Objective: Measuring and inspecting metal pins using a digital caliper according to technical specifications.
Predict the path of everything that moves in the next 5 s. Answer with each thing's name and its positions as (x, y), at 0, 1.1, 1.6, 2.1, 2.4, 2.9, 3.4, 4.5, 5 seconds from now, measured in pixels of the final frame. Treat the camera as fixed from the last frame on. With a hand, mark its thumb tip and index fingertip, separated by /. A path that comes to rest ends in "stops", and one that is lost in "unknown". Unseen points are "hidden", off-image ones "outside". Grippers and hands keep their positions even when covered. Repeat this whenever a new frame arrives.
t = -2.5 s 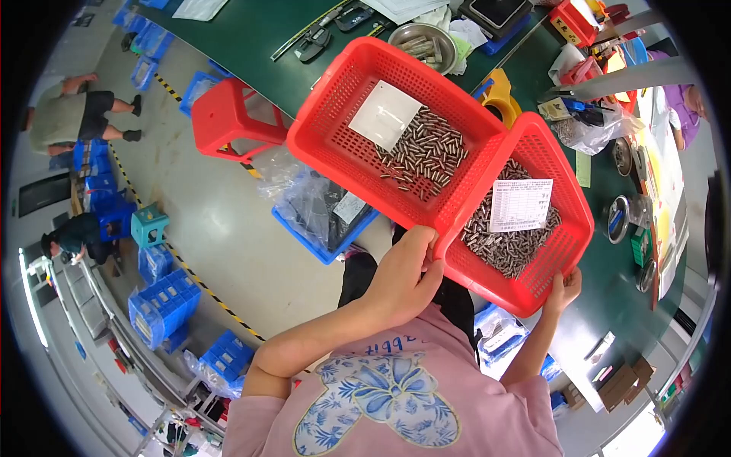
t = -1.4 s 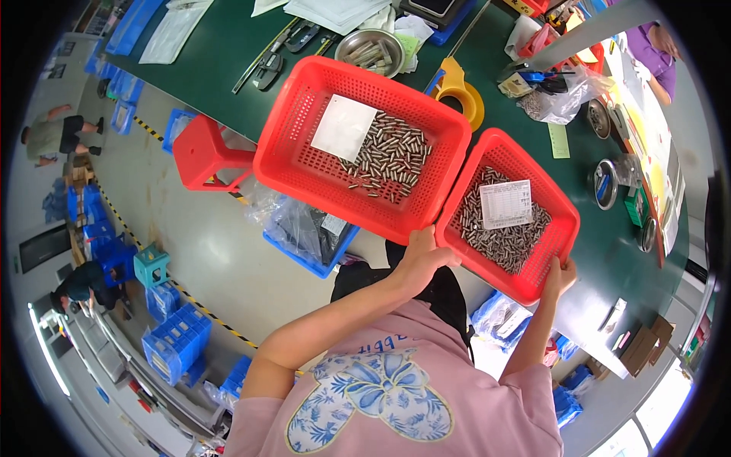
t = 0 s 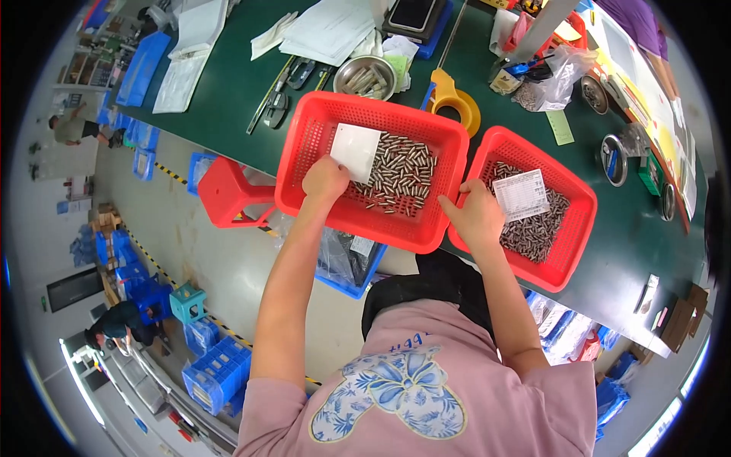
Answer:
red basket of metal pins: (375, 170) (376, 169) (372, 171) (452, 178) (508, 202) (521, 203) (531, 214) (530, 237) (530, 237)
white paper slip: (355, 152) (358, 161) (519, 218) stops
white paper slip: hidden hidden hidden (325, 159) (325, 159) (329, 153) (330, 159) (309, 215) (318, 305)
left hand: (342, 171)/(333, 166) (351, 180)/(339, 178) (286, 182)/(277, 179) (369, 210)/(351, 201) (434, 248)/(428, 238) (363, 178)/(357, 173) (364, 173)/(359, 165) (322, 258)/(316, 238) (324, 313)/(300, 289)
right hand: (446, 201)/(468, 191) (449, 204)/(461, 195) (447, 189)/(470, 192) (564, 191)/(573, 192) (589, 222)/(600, 229) (579, 226)/(582, 229) (588, 244)/(592, 250) (335, 216)/(319, 183) (350, 282)/(301, 252)

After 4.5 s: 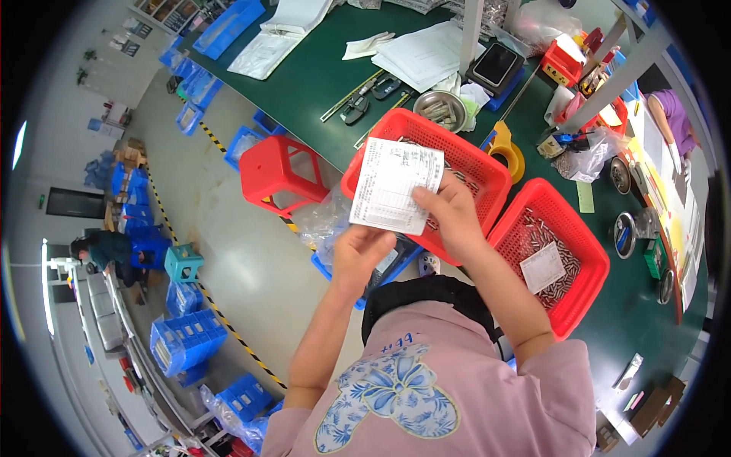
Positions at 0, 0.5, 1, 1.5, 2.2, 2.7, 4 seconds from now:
white paper slip: (396, 186) (399, 246) (369, 239) (375, 227) (427, 179) (429, 171) (402, 202)
left hand: (384, 231)/(382, 215) (385, 268)/(372, 240) (354, 261)/(342, 236) (363, 252)/(351, 229) (337, 265)/(334, 248) (337, 276)/(337, 264) (366, 277)/(367, 265)
right hand: (414, 195)/(406, 168) (428, 238)/(396, 202) (429, 236)/(404, 205) (428, 219)/(401, 193) (445, 177)/(441, 171) (432, 184)/(431, 176) (380, 266)/(375, 248)

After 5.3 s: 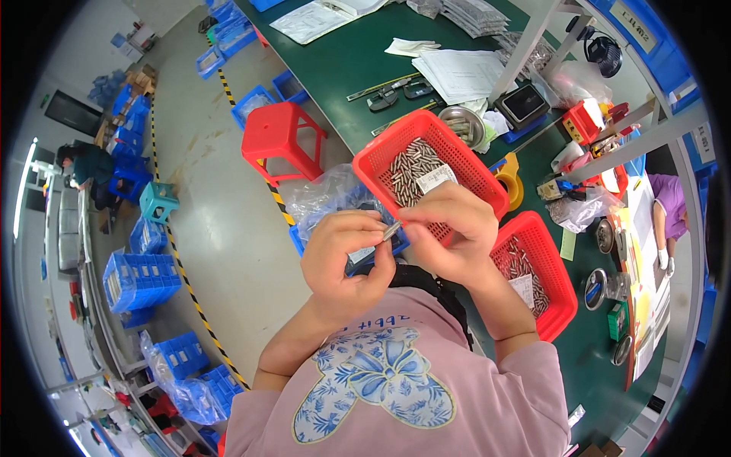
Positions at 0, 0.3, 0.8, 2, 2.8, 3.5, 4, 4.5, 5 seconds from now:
left hand: (385, 242)/(377, 236) (386, 239)/(382, 235) (374, 237)/(368, 227) (310, 273)/(317, 284) (312, 323)/(294, 304) (235, 441)/(224, 431) (176, 373)/(166, 352) (138, 325)/(136, 316) (144, 399)/(145, 394)
right hand: (413, 225)/(407, 213) (412, 227)/(411, 216) (426, 199)/(430, 190) (439, 185)/(438, 194) (273, 314)/(262, 315) (246, 437)/(246, 429) (180, 390)/(173, 391) (140, 319)/(143, 316) (145, 304)/(147, 299)

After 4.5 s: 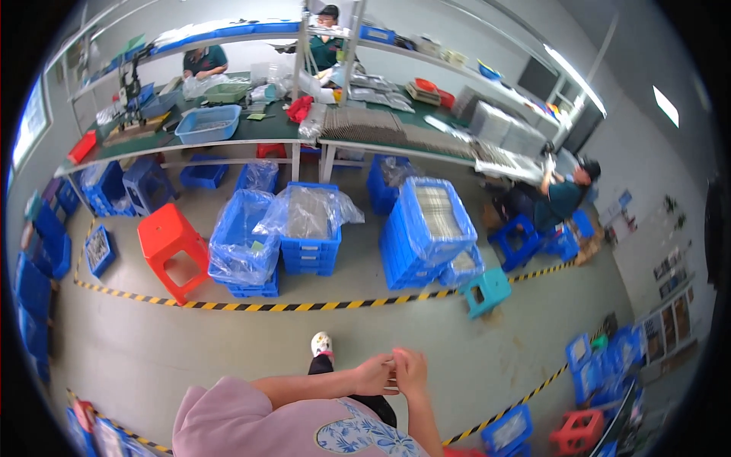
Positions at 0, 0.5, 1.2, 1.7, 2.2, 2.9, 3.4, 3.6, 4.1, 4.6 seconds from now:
technical drawing sheet: hidden hidden (269, 64) (269, 64) (265, 72) (276, 74) (317, 129) (345, 140) (446, 228) (528, 319)
left hand: (392, 357)/(407, 365) (269, 218)/(276, 235) (251, 184)/(263, 189) (264, 101)/(267, 104) (257, 82)/(256, 85) (253, 82)/(246, 87) (287, 209)/(276, 219) (326, 228)/(312, 230) (433, 338)/(422, 347) (517, 381)/(513, 393)
right hand: (397, 357)/(397, 352) (403, 297)/(407, 302) (286, 147)/(286, 138) (279, 140)/(285, 131) (279, 141)/(285, 132) (274, 92)/(264, 91) (299, 115)/(292, 118) (307, 132)/(300, 135) (354, 204)/(344, 217) (420, 309)/(414, 321)

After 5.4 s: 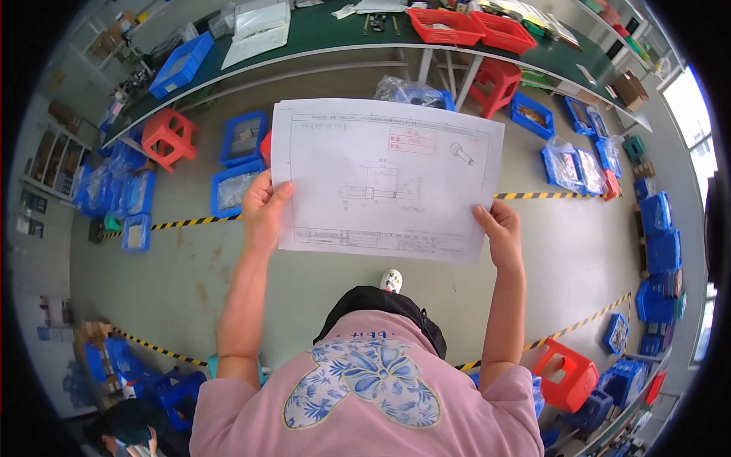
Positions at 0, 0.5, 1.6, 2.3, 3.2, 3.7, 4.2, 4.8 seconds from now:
technical drawing sheet: (386, 179) (290, 139) (301, 33) (307, 43) stops
left hand: (289, 183)/(289, 167) (236, 191)/(230, 191) (265, 51)/(269, 48) (282, 52)/(279, 52) (281, 55)/(278, 52) stops
right hand: (474, 206)/(469, 203) (364, 123)/(364, 136) (341, 31)/(341, 37) (345, 44)/(350, 37) (397, 8)/(395, 8) (383, 19)/(385, 22) (381, 11)/(382, 16) (363, 9)/(369, 16)

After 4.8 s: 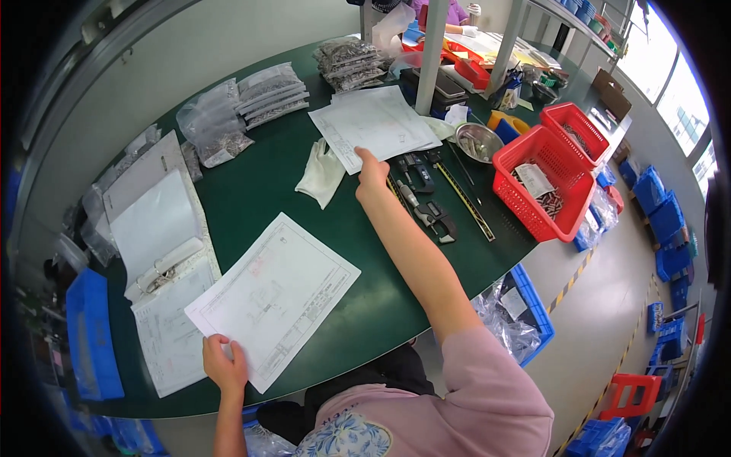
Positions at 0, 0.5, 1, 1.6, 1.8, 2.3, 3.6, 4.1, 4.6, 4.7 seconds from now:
technical drawing sheet: (273, 300) (274, 321) (274, 321) (274, 321) (274, 321) (274, 321) (332, 194) (346, 209) stops
stack of technical drawings: (372, 126) (379, 106) (291, 232) (248, 256) (236, 239) (284, 209) (326, 132) stops
open ring binder: (163, 268) (163, 268) (163, 268) (163, 268) (163, 268) (163, 268) (193, 297) (188, 308) stops
left hand: (232, 345)/(224, 344) (221, 346)/(202, 334) (204, 223)/(211, 209) (198, 259)/(190, 244) (188, 253)/(183, 240) (196, 250)/(193, 240) (135, 325)/(142, 317) (123, 326)/(128, 313) (129, 319)/(133, 308) (135, 322)/(138, 311)
right hand: (354, 150)/(363, 157) (373, 126)/(376, 119) (410, 208)/(401, 195) (344, 233)/(355, 192) (341, 216)/(349, 185) (366, 213)/(366, 199) (398, 179)/(407, 162) (205, 311)/(208, 302) (198, 309)/(200, 306) (199, 309)/(201, 307)

